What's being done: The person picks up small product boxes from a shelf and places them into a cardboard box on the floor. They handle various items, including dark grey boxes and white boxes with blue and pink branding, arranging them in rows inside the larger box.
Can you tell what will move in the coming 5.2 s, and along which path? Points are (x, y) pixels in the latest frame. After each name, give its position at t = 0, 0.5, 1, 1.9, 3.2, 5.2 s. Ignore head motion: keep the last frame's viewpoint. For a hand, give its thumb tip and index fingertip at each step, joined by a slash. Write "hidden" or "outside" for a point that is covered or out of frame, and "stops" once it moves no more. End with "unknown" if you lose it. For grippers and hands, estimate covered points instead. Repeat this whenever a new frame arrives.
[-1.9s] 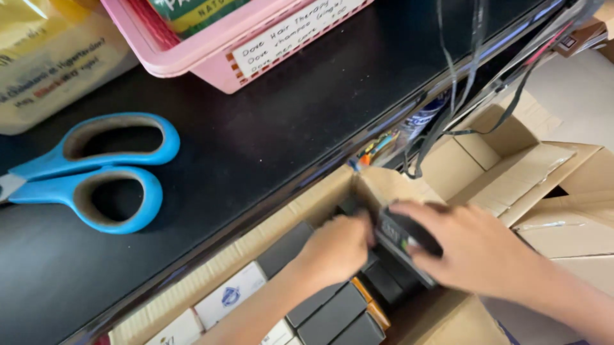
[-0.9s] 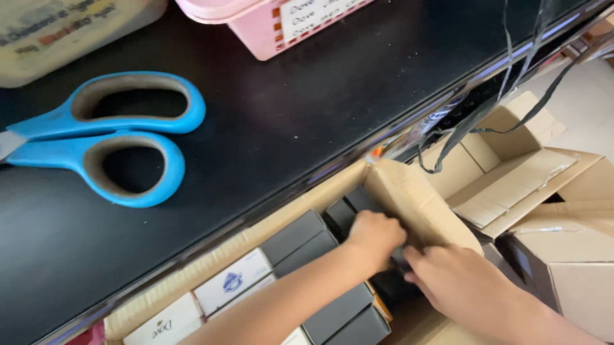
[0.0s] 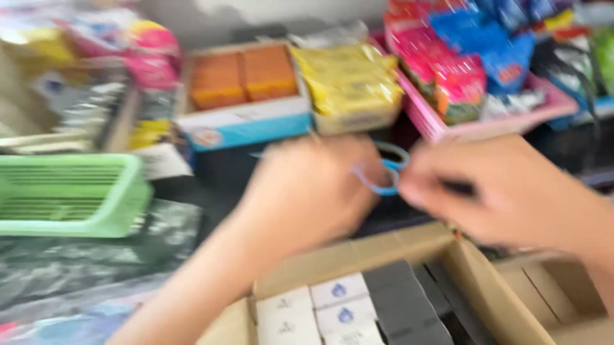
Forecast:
dark grey soap box: hidden (266, 38) (271, 28) (487, 308) (448, 324) hidden
left hand: (367, 187)/(361, 182) (244, 98)/(243, 105) (243, 96)/(241, 94) (444, 312)/(462, 279) (430, 322)/(441, 298) outside
right hand: (413, 193)/(415, 188) (282, 35)/(286, 6) (287, 24)/(298, 30) (506, 344)/(499, 284) outside/(458, 332) unknown

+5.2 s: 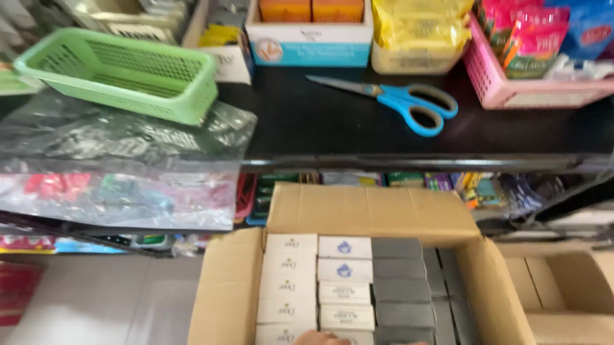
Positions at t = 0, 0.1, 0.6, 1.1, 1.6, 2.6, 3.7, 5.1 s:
white and blue Safeguard soap box: hidden hidden hidden outside outside outside outside (465, 227)
white and orange Safeguard soap box: hidden hidden outside outside outside outside (481, 221) (459, 255)
left hand: outside/(341, 344) (335, 341)/(341, 342) (222, 7)/(216, 14) outside outside outside (250, 15)/outside (458, 241)/(449, 219)

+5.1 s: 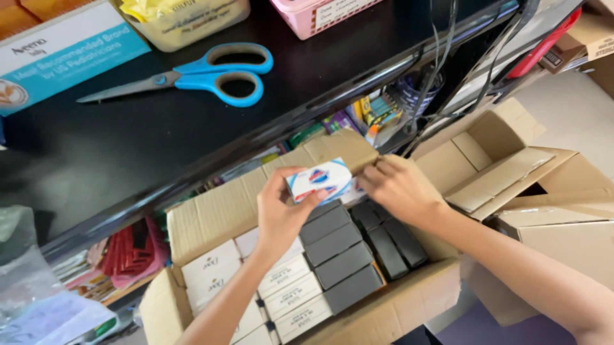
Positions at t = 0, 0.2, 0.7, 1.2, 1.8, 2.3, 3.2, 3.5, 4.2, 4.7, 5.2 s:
white and blue Safeguard soap box: (319, 181) (318, 181) (377, 203) stops
pink Safeguard soap box: outside outside outside outside outside outside outside outside outside outside (271, 271)
white and orange Safeguard soap box: hidden hidden hidden hidden hidden hidden hidden outside outside outside (384, 194)
left hand: (324, 195)/(308, 176) (323, 192)/(305, 174) (377, 216)/(366, 194) (368, 229)/(360, 196) (200, 255)/(175, 267) outside unknown
right hand: (377, 192)/(370, 184) (369, 194)/(358, 187) (388, 218)/(377, 197) (390, 213)/(380, 196) (277, 200)/(277, 181) outside outside outside outside outside (408, 207)/(392, 161)

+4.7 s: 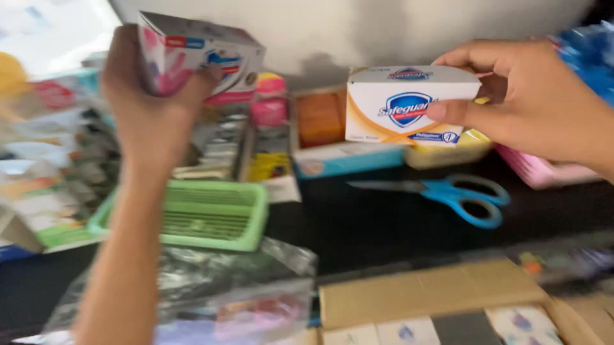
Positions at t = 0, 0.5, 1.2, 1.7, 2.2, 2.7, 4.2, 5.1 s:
pink Safeguard soap box: (201, 59) outside outside outside outside outside outside hidden
white and orange Safeguard soap box: (411, 105) outside outside outside outside outside outside hidden
left hand: (210, 75)/(171, 44) outside/(519, 317) outside/(528, 340) outside outside outside outside (119, 81)/(113, 74)
right hand: (436, 116)/(438, 74) outside outside outside outside outside outside/(544, 335) (214, 84)/(223, 82)

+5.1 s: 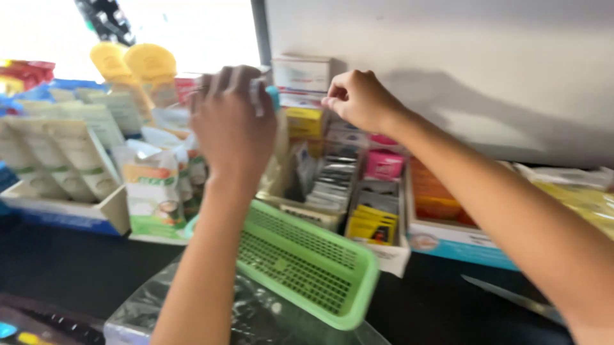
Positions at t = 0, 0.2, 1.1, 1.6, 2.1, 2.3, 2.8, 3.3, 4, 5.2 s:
yellow Dr. Kaufmann soap box: (304, 122) (304, 122) (335, 99) (296, 65) (293, 74) (290, 73) (289, 71) (274, 66) (334, 97) (360, 92)
pink Safeguard soap box: hidden hidden (319, 69) (263, 41) (274, 47) (274, 47) (265, 45) (246, 39) (290, 95) (296, 80)
white soap box with thin red stripe: (302, 74) (302, 74) (302, 74) (302, 74) (316, 71) (320, 70) (326, 69) (313, 70) (286, 71) (286, 71)
left hand: (261, 83)/(258, 76) (271, 88)/(269, 81) (335, 123)/(288, 37) (307, 89)/(251, 49) (301, 90)/(251, 46) (298, 89)/(249, 46) (283, 85)/(251, 51) (284, 78)/(225, 47) (329, 136)/(302, 62) (291, 91)/(271, 68)
right hand: (325, 104)/(332, 103) (302, 100)/(318, 100) (356, 118)/(329, 60) (339, 74)/(342, 44) (304, 67)/(309, 57) (302, 73)/(313, 53) (312, 85)/(331, 55) (342, 29)/(313, 31) (350, 98)/(340, 67) (364, 94)/(382, 81)

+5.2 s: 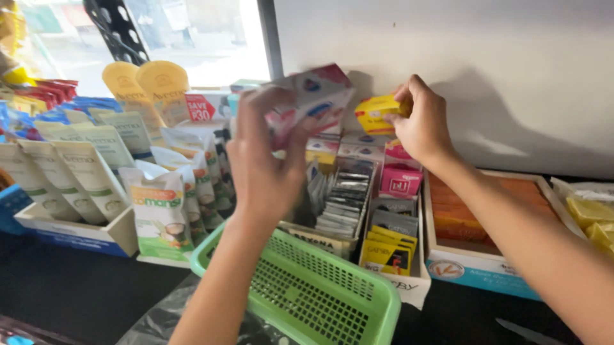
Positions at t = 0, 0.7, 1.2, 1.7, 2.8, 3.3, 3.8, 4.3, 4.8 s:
yellow Dr. Kaufmann soap box: (380, 114) (348, 107) (326, 133) (326, 133) hidden hidden hidden hidden hidden
pink Safeguard soap box: (309, 103) (301, 102) (305, 101) (345, 127) (382, 124) (322, 137) (321, 137) (338, 126) hidden
white and orange Safeguard soap box: (363, 142) (363, 142) (363, 142) (363, 142) (363, 142) (373, 144) (377, 144) (596, 250) outside
left hand: (303, 116)/(280, 93) (302, 114)/(281, 91) (297, 116)/(280, 88) (291, 115)/(285, 84) (314, 142)/(318, 129) (321, 135)/(309, 125) (323, 137)/(302, 128) (323, 125)/(307, 96) unknown
right hand: (383, 112)/(402, 98) (349, 112)/(355, 96) (347, 72)/(338, 87) (352, 119)/(350, 110) (389, 131)/(392, 114) (367, 125)/(369, 114) (385, 148)/(383, 130) (588, 244)/(553, 197) unknown

